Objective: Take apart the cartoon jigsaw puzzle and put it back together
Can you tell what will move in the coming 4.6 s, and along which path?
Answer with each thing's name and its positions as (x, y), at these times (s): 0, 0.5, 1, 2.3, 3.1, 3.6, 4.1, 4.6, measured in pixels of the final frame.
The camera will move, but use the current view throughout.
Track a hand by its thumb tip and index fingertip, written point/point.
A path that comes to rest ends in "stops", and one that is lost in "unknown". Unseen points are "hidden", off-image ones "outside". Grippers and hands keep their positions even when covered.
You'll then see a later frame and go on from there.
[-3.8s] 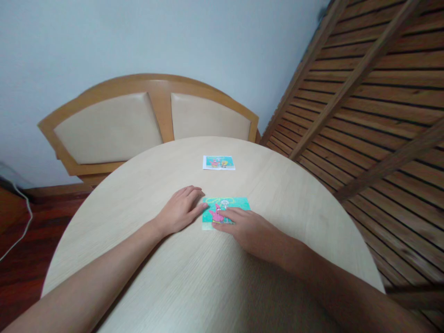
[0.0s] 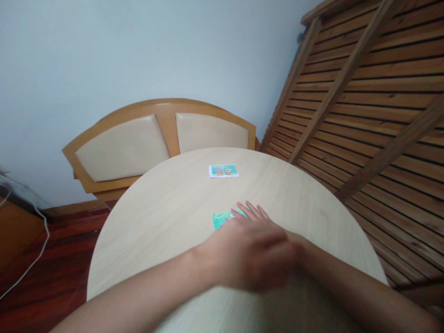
green cartoon jigsaw puzzle: (225, 219) (228, 217) (227, 218) (231, 217) (236, 221) (239, 225) stops
left hand: (277, 260)/(277, 250) (220, 213)/(219, 205) (215, 212)/(214, 203) (223, 204)/(221, 197) (223, 212)/(224, 200) (234, 240)/(233, 214) stops
right hand: (235, 234)/(231, 212) (224, 234)/(226, 203) (225, 237)/(226, 202) (228, 245)/(227, 205) (235, 231)/(240, 207) (238, 211)/(247, 213) (243, 213)/(243, 212) (244, 212)/(244, 213)

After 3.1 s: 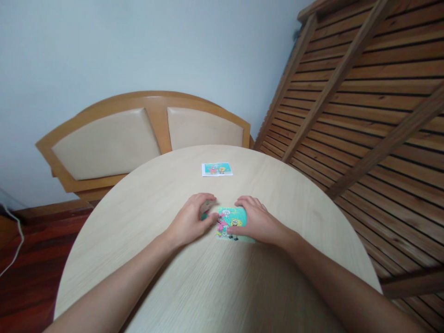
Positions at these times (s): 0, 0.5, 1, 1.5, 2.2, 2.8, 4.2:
left hand: (216, 213)/(217, 200) (227, 242)/(227, 214) (227, 242)/(226, 215) (227, 243)/(226, 214) (227, 243)/(226, 211) (223, 221)/(220, 196) (221, 208)/(222, 207)
right hand: (228, 232)/(233, 207) (231, 211)/(241, 213) (236, 213)/(236, 212) (238, 212)/(237, 213) (242, 215)/(235, 207) (237, 205)/(237, 196) (241, 210)/(239, 202)

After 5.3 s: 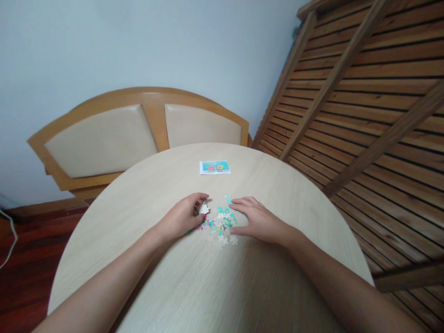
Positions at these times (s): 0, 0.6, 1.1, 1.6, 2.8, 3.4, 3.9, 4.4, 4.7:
left hand: (203, 214)/(209, 199) (201, 198)/(202, 200) (195, 201)/(197, 203) (196, 205)/(200, 200) (198, 228)/(198, 211) (200, 228)/(198, 217) (199, 227)/(196, 218) (198, 228)/(198, 215) (203, 224)/(204, 218)
right hand: (229, 233)/(228, 207) (226, 222)/(227, 217) (239, 200)/(235, 200) (236, 225)/(231, 219) (225, 225)/(219, 213) (220, 223)/(219, 213) (209, 237)/(207, 219) stops

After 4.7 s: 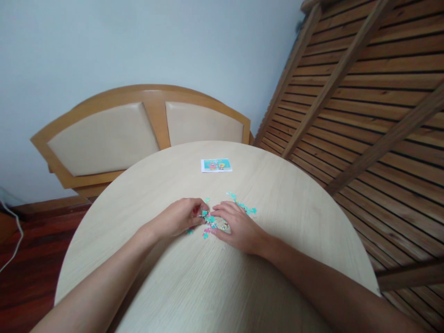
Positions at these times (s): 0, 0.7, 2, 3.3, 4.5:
green cartoon jigsaw puzzle: (216, 222) (217, 221) (221, 224) (221, 221) (224, 225)
left hand: (205, 221)/(205, 216) (205, 219)/(212, 214) (203, 218)/(203, 207) (214, 224)/(214, 225) (221, 230)/(217, 231)
right hand: (210, 231)/(209, 216) (212, 229)/(212, 215) (222, 232)/(219, 228) (224, 219)/(222, 217) (224, 237)/(219, 227)

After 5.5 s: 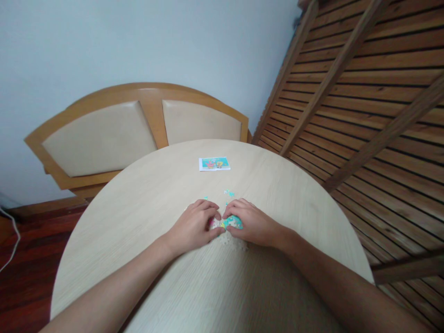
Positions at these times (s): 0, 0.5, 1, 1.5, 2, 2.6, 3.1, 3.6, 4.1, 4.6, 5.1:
green cartoon jigsaw puzzle: (225, 223) (225, 224) (225, 224) (233, 221) (233, 219) (233, 221) (232, 221) (229, 221) (227, 222) (227, 221) (231, 224)
left hand: (222, 229)/(221, 222) (218, 224)/(218, 227) (218, 224)/(219, 224) (234, 246)/(239, 224) (228, 227)/(231, 213) (224, 227)/(229, 221) (220, 223)/(229, 221) (224, 225)/(229, 213) (220, 222)/(228, 215) (223, 215)/(226, 216) (221, 226)/(220, 216)
right hand: (229, 228)/(223, 221) (227, 226)/(224, 222) (223, 227)/(222, 223) (242, 233)/(233, 211) (242, 216)/(233, 208) (239, 217)/(233, 208) (239, 216)/(236, 216) (230, 217)/(229, 213) (230, 221)/(228, 217) (232, 216)/(226, 212) (246, 235)/(239, 212)

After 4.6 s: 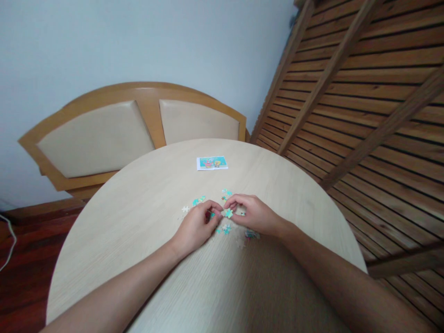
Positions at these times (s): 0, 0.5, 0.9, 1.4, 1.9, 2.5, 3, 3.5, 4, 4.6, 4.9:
green cartoon jigsaw puzzle: (225, 219) (229, 222) (229, 222) (228, 223) (228, 220) (221, 223) (211, 221) (209, 221) (212, 220) (216, 222) (213, 227)
left hand: (221, 214)/(224, 214) (219, 225)/(218, 214) (210, 215)/(216, 214) (214, 221)/(214, 220) (206, 208)/(207, 208) (207, 208)/(209, 209) (198, 216)/(200, 211) (193, 214)/(195, 206) (191, 207)/(194, 202) (206, 207)/(206, 193) (212, 205)/(208, 189)
right hand: (230, 215)/(224, 211) (244, 233)/(237, 210) (243, 213)/(239, 213) (248, 216)/(250, 213) (253, 218)/(248, 203) (225, 242)/(216, 211) (216, 234)/(211, 210) (219, 222)/(215, 218) (225, 233)/(222, 199) (238, 276)/(221, 209) (212, 261)/(209, 209)

